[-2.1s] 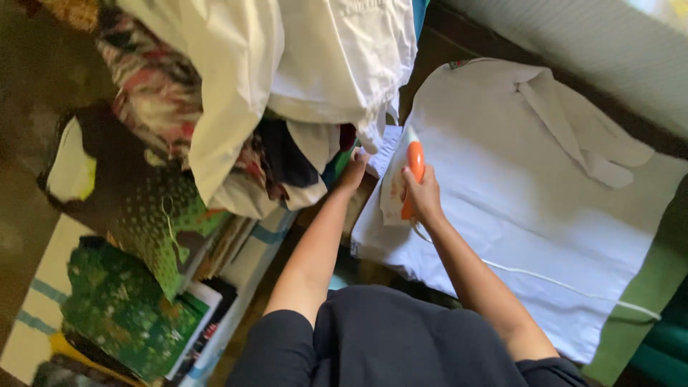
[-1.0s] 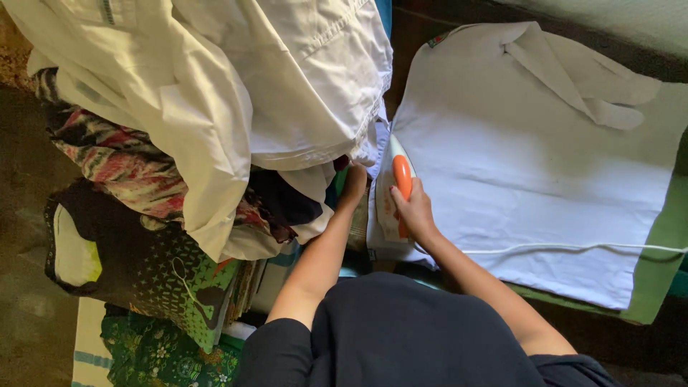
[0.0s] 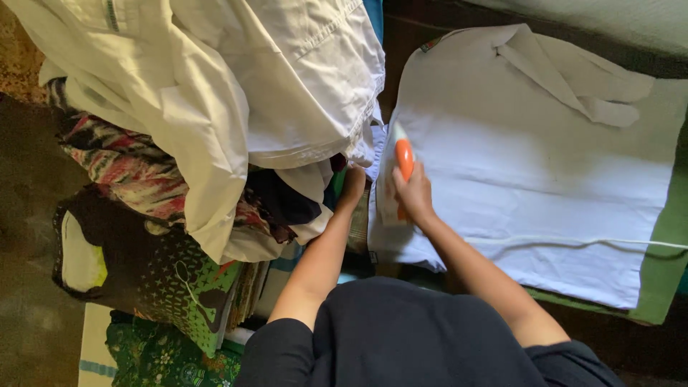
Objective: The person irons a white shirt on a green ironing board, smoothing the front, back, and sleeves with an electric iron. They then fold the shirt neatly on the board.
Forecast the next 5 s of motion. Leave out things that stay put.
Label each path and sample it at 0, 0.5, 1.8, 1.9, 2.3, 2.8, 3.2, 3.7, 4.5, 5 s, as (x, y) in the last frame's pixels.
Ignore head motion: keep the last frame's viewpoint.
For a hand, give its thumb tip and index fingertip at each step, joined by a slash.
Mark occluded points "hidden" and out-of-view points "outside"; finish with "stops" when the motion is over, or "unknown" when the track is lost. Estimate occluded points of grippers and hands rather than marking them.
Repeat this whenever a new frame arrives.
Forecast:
white electric iron with orange handle: (398, 174) (402, 165) (417, 202) (423, 197) (417, 197) (417, 197) (410, 210) (440, 227) (475, 258) (600, 292)
white long-sleeved shirt: (523, 167) (519, 170) (506, 165) (507, 162) (506, 159) (504, 157) (499, 151) (501, 162) (513, 187) (501, 180)
left hand: (356, 164)/(356, 165) (357, 164)/(357, 165) (368, 228)/(368, 231) (367, 228)/(368, 231) (367, 229)/(369, 233) (369, 233)/(369, 234) (378, 237)/(366, 236) (372, 242)/(363, 240) (364, 241)/(357, 240) (361, 239)/(355, 239)
right hand: (392, 173)/(407, 172) (399, 161)/(413, 161) (419, 207)/(419, 196) (424, 203)/(423, 192) (421, 205)/(419, 190) (421, 209)/(419, 192) (412, 219)/(411, 206) (442, 237)/(441, 223) (474, 265)/(476, 256) (601, 303)/(607, 291)

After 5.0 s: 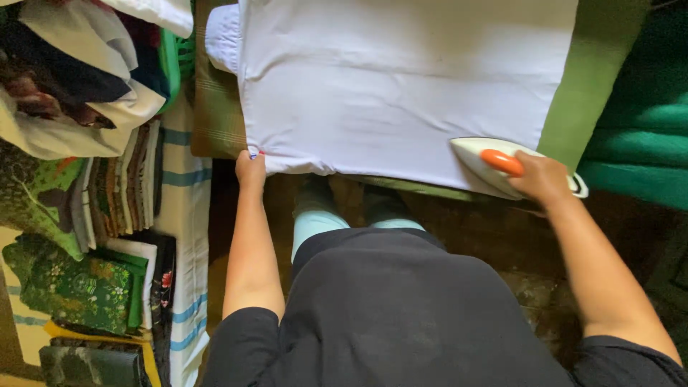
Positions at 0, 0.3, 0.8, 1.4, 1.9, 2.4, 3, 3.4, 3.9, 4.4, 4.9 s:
white electric iron with orange handle: (512, 167) (500, 166) (406, 154) (353, 141) (466, 153) (520, 160) (347, 113) (358, 109) (444, 115) (525, 128) (537, 130)
white long-sleeved shirt: (400, 67) (406, 67) (401, 60) (403, 64) (406, 55) (407, 57) (420, 58) (418, 57) (412, 62) (409, 68) (421, 61)
left hand: (261, 155)/(257, 157) (272, 160)/(271, 156) (325, 172)/(321, 168) (305, 167)/(303, 163) (257, 124)/(250, 128) (255, 124)/(249, 125) (261, 124)/(255, 129) (261, 125)/(254, 131) (260, 129)/(254, 132) (263, 132)/(256, 136) (264, 125)/(255, 127)
right hand: (513, 178)/(519, 164) (506, 179)/(507, 166) (408, 167)/(410, 152) (350, 150)/(355, 139) (468, 164)/(466, 145) (529, 172)/(532, 160) (343, 125)/(339, 112) (355, 117)/(350, 103) (446, 121)/(445, 109) (528, 135)/(536, 122) (540, 132)/(547, 122)

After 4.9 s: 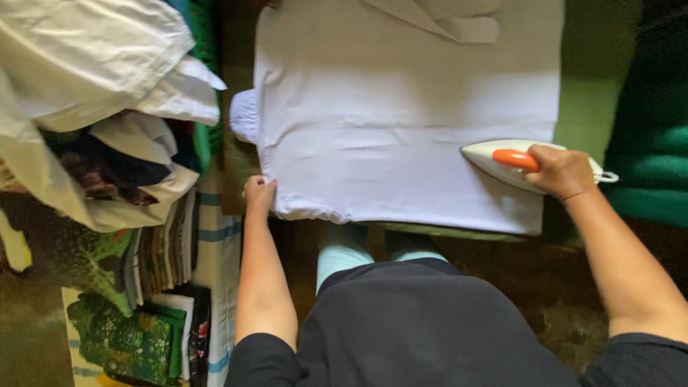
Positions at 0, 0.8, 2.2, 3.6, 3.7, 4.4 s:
white electric iron with orange handle: (527, 164) (316, 136) (503, 136) (316, 73) (331, 65) (291, 26)
white long-sleeved shirt: (409, 108) (402, 102) (385, 116) (382, 78) (383, 75) (378, 73)
left hand: (273, 181)/(266, 182) (273, 163)/(270, 169) (328, 157)/(306, 140) (257, 52)/(253, 57) (258, 44)/(254, 49) (256, 38)/(256, 53)
right hand: (531, 167)/(535, 156) (320, 144)/(313, 134) (511, 147)/(513, 131) (328, 75)/(320, 66) (341, 66)/(335, 57) (299, 30)/(296, 13)

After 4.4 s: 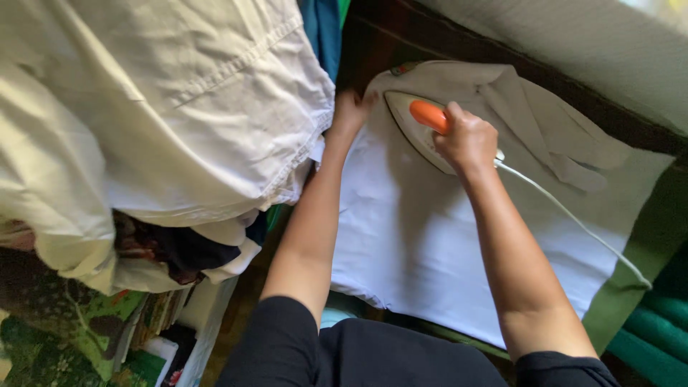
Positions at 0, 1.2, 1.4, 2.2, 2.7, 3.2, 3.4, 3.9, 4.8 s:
white electric iron with orange handle: (435, 129) (412, 131) (447, 141) (582, 221) (667, 225) (590, 176) (557, 159) (533, 149) (614, 183)
white long-sleeved shirt: (489, 204) (500, 208) (497, 214) (473, 231) (539, 241) (485, 226) (462, 224) (459, 225) (477, 222)
left hand: (374, 100)/(362, 108) (358, 143)/(349, 139) (354, 146)/(345, 142) (521, 145)/(557, 124) (595, 93)/(613, 79) (392, 78)/(371, 52) (358, 81)/(346, 79) (367, 79)/(350, 71) (368, 103)/(361, 108)
right hand: (442, 138)/(450, 122) (419, 135)/(423, 124) (454, 150)/(462, 136) (585, 225)/(594, 214) (679, 234)/(685, 230) (590, 193)/(603, 171) (552, 174)/(566, 155) (533, 157)/(539, 144) (620, 196)/(632, 178)

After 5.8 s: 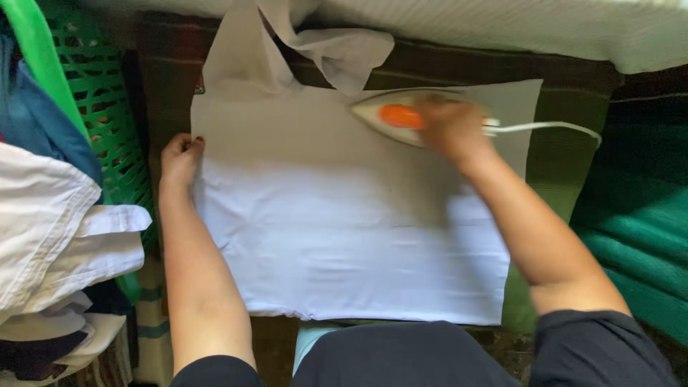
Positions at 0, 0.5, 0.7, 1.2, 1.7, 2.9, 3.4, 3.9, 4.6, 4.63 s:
white electric iron with orange handle: (419, 117) (542, 127) (496, 122) (290, 145) (365, 153) (499, 172) (331, 185) (372, 188) (514, 211) (514, 211)
white long-sleeved shirt: (358, 199) (360, 204) (361, 196) (362, 181) (365, 203) stops
left hand: (201, 139)/(200, 140) (197, 143)/(198, 145) (202, 146)/(195, 136) (199, 156)/(188, 143) (292, 172)/(271, 151) (269, 201)/(259, 183) (258, 275)/(241, 261) (282, 226)/(270, 205) (281, 230)/(265, 208) (281, 230)/(265, 209)
right hand: (432, 127)/(425, 116) (551, 132)/(561, 115) (510, 131)/(510, 111) (301, 164)/(289, 143) (371, 170)/(365, 151) (511, 176)/(516, 169) (335, 193)/(330, 181) (374, 193)/(369, 182) (523, 206)/(531, 210) (522, 207)/(531, 211)

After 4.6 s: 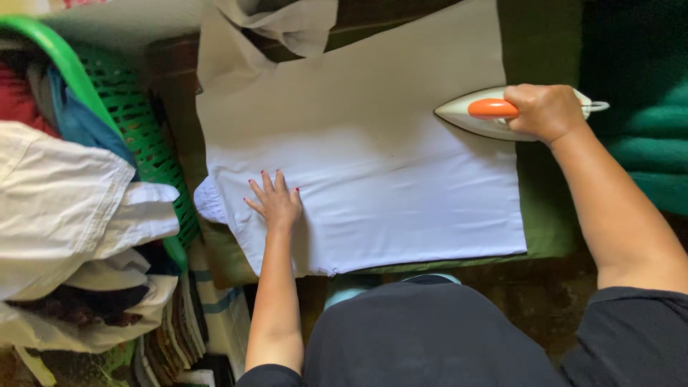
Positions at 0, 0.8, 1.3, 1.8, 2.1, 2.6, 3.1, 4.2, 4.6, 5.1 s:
white electric iron with orange handle: (506, 112) (328, 162) (418, 149) (524, 130) (519, 135) (352, 181) (347, 190) (392, 197) (363, 216) (527, 195)
white long-sleeved shirt: (362, 151) (371, 137) (367, 138) (363, 143) (365, 143) (362, 137) (359, 136) (362, 134) (362, 137) (362, 140)
left hand: (296, 191)/(279, 174) (263, 226)/(258, 227) (261, 222)/(253, 225) (254, 232)/(251, 234) (257, 236)/(256, 237) (257, 232)/(259, 231) (257, 229)/(256, 231) (263, 235)/(261, 240) stops
right hand: (514, 105)/(523, 105) (329, 164)/(325, 163) (421, 156)/(413, 145) (531, 128)/(540, 120) (527, 132)/(533, 127) (357, 191)/(354, 182) (349, 195)/(340, 187) (401, 209)/(387, 195) (366, 221)/(357, 215) (540, 196)/(543, 192)

